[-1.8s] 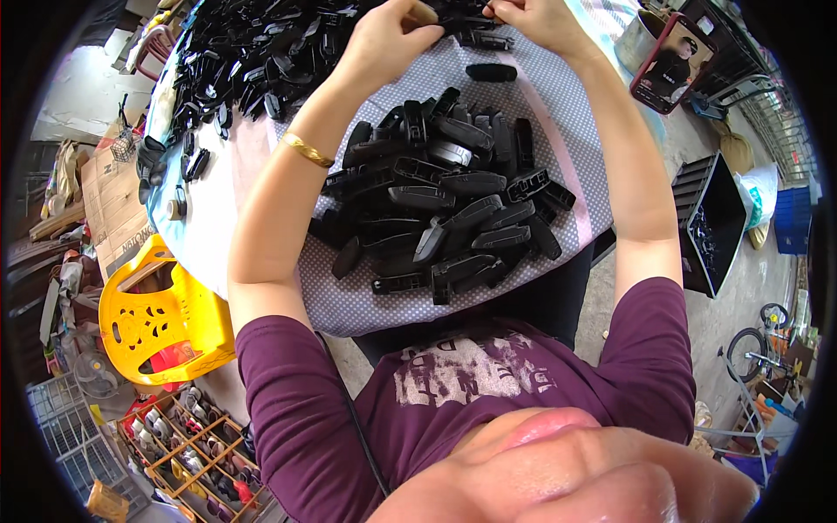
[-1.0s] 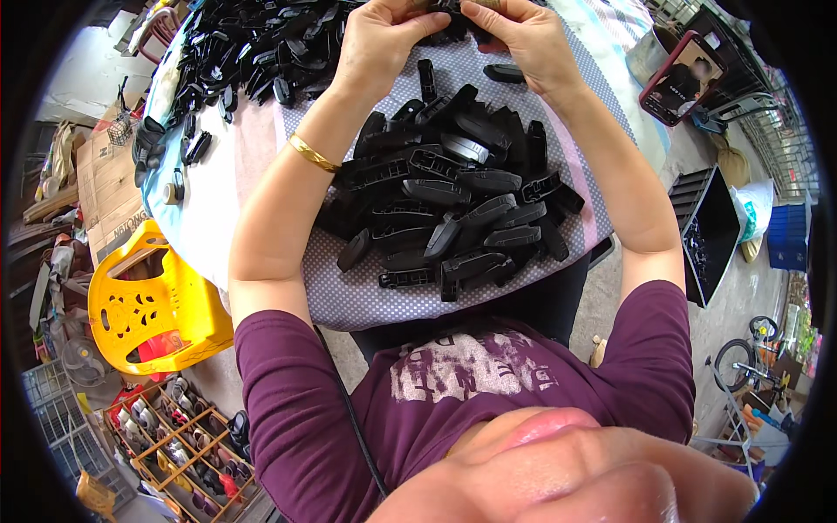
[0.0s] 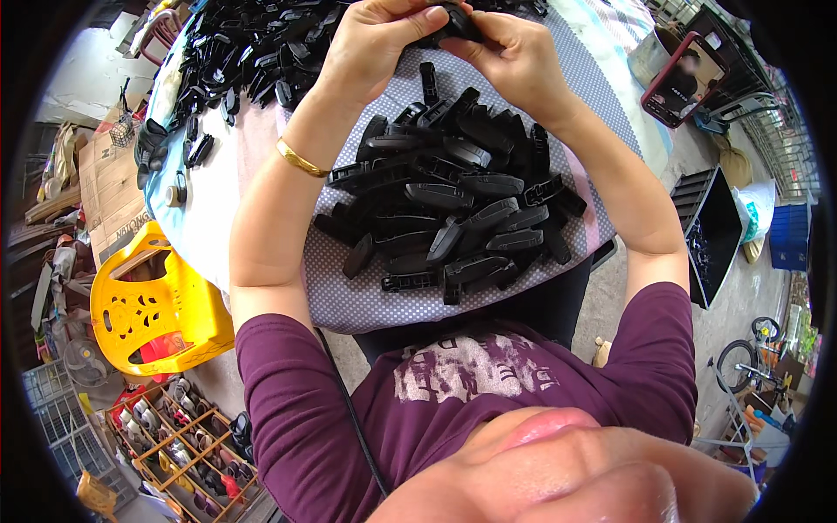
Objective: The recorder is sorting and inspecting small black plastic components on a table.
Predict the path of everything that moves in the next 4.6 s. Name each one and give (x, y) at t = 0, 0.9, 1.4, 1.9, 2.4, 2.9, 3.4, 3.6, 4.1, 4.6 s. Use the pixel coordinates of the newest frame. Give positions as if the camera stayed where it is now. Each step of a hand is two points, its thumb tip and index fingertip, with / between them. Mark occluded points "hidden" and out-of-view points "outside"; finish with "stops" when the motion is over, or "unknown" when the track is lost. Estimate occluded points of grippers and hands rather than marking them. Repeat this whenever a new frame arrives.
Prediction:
black plastic clip: (459, 22) (459, 99) stops
black plastic clip: hidden (453, 20) (448, 32) (460, 37) (443, 18) (442, 15) (444, 15) (455, 20) (478, 79) (495, 141)
left hand: (428, 18)/(446, 1) (460, 34)/(459, 33) (444, 39)/(443, 20) (431, 32)/(442, 19) (432, 25)/(432, 8) (432, 22)/(430, 1) (426, 14)/outside (431, 18)/(443, 5) (501, 109)/(518, 83) (476, 34)/(471, 22)
right hand: (437, 46)/(441, 31) (466, 38)/(464, 30) (496, 31)/(490, 14) (466, 25)/(459, 9) (458, 30)/(452, 2) (466, 31)/(456, 2) (448, 33)/(446, 16) (451, 46)/(445, 29) (515, 24)/(505, 11) (503, 16)/(502, 10)

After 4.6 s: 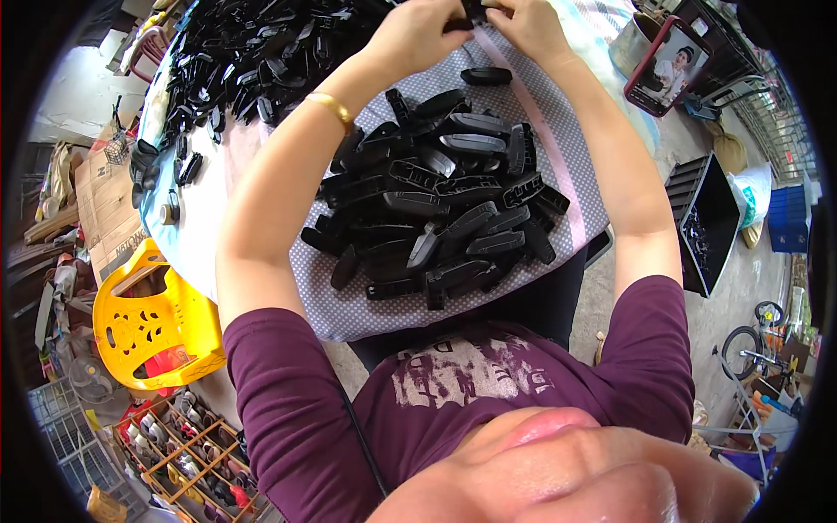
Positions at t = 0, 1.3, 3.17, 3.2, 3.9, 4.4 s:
black plastic clip: (464, 18) (408, 18) (439, 136) stops
left hand: (456, 36)/(450, 24) (414, 31)/(407, 7) (424, 36)/(423, 19) (424, 33)/(424, 18) (403, 30)/(408, 9) (401, 21)/(408, 5)
right hand: (483, 17)/(482, 10) (432, 31)/(428, 9) (470, 36)/(472, 26) (472, 36)/(475, 26) (433, 38)/(425, 14) (422, 45)/(417, 27)

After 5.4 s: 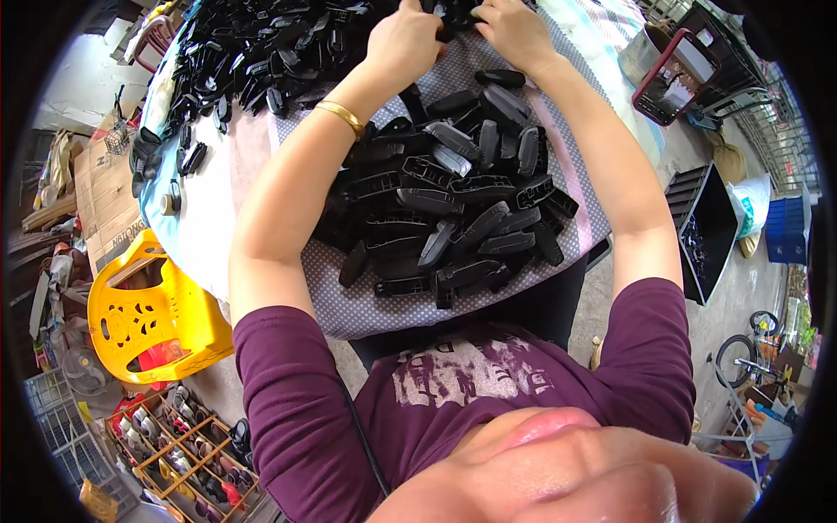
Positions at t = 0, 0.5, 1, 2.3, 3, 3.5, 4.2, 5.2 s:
black plastic clip: hidden (421, 33) (419, 27) (519, 96) hidden hidden hidden hidden
black plastic clip: hidden hidden hidden hidden hidden hidden (432, 51) (428, 24)
left hand: (421, 36)/(423, 29) (408, 36)/(410, 27) (404, 33)/(408, 20) (451, 59)/(452, 32) (401, 21)/(403, 3) (410, 22)/(413, 5) (429, 40)/(438, 27) (390, 12)/(396, 3)
right hand: (471, 29)/(471, 18) (458, 42)/(454, 24) (437, 46)/(437, 22) outside (443, 31)/(430, 9) (438, 35)/(427, 9) (450, 62)/(440, 40) (439, 31)/(425, 18)

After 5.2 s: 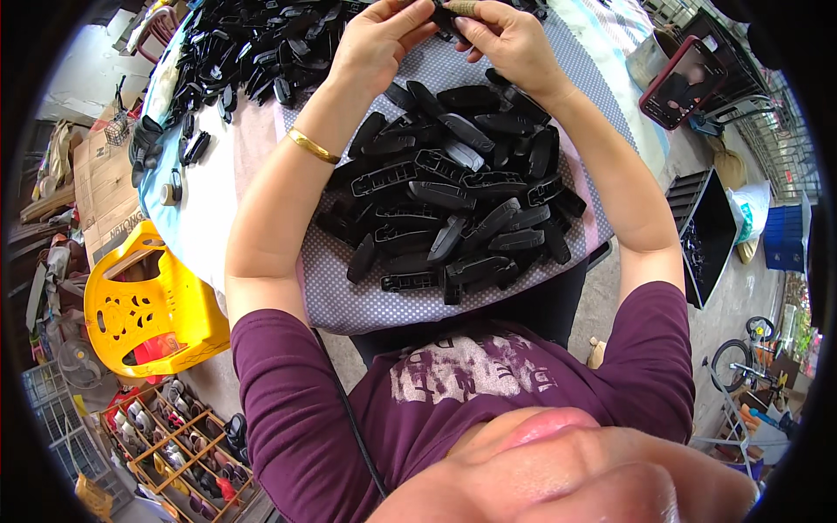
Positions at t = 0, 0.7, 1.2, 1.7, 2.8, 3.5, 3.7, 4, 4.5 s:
left hand: (407, 6)/outside (427, 12)/outside (425, 18)/(441, 7) (487, 108)/(501, 76) (420, 14)/(434, 1) (427, 21)/outside (424, 18)/outside (424, 17)/outside (442, 126)/(463, 99)
right hand: (456, 27)/(442, 14) (458, 18)/(451, 8) (439, 50)/(437, 40) (521, 22)/(504, 8) (462, 11)/(451, 10) (444, 30)/(439, 31) (434, 49)/(433, 50) (431, 55)/(435, 52) (410, 71)/(397, 50)

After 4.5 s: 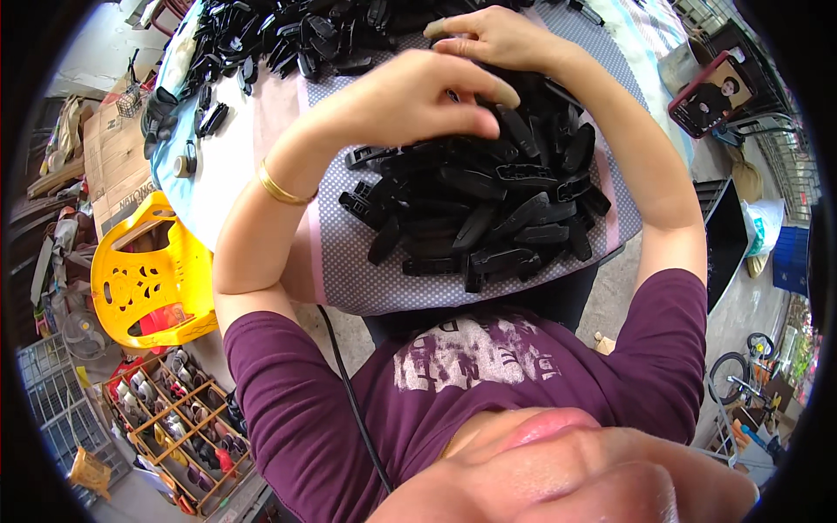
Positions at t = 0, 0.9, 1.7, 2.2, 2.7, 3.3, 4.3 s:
left hand: (470, 112)/(493, 87) (406, 8)/(421, 1) (425, 15)/outside (413, 9)/outside (450, 34)/(461, 15) (421, 5)/(434, 10) (429, 16)/outside
right hand: (437, 53)/(424, 32) (445, 29)/(435, 2) (447, 18)/outside (441, 43)/(439, 27) (466, 12)/outside outside outside/(448, 5)

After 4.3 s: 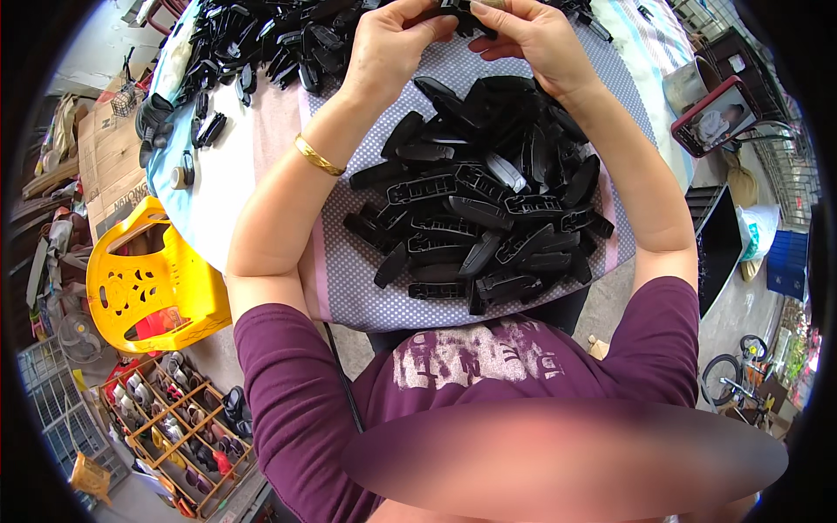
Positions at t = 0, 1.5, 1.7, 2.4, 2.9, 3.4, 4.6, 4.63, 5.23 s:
black plastic clip: (462, 17) (470, 87) (470, 87) (470, 87) (470, 87) (470, 87) hidden hidden hidden
left hand: (442, 26)/(446, 2) (434, 34)/(445, 10) (443, 31)/(452, 8) (446, 22)/(449, 1) (442, 21)/(455, 6) (447, 18)/outside (505, 79)/(510, 53) (490, 52)/(492, 33) (521, 44)/(535, 24)
right hand: (469, 8)/(462, 15) (495, 29)/(499, 11) (484, 24)/(479, 7) outside (475, 8)/outside (473, 13)/(464, 9) (549, 19)/(559, 7) (544, 20)/(554, 8) (569, 16)/(566, 11)

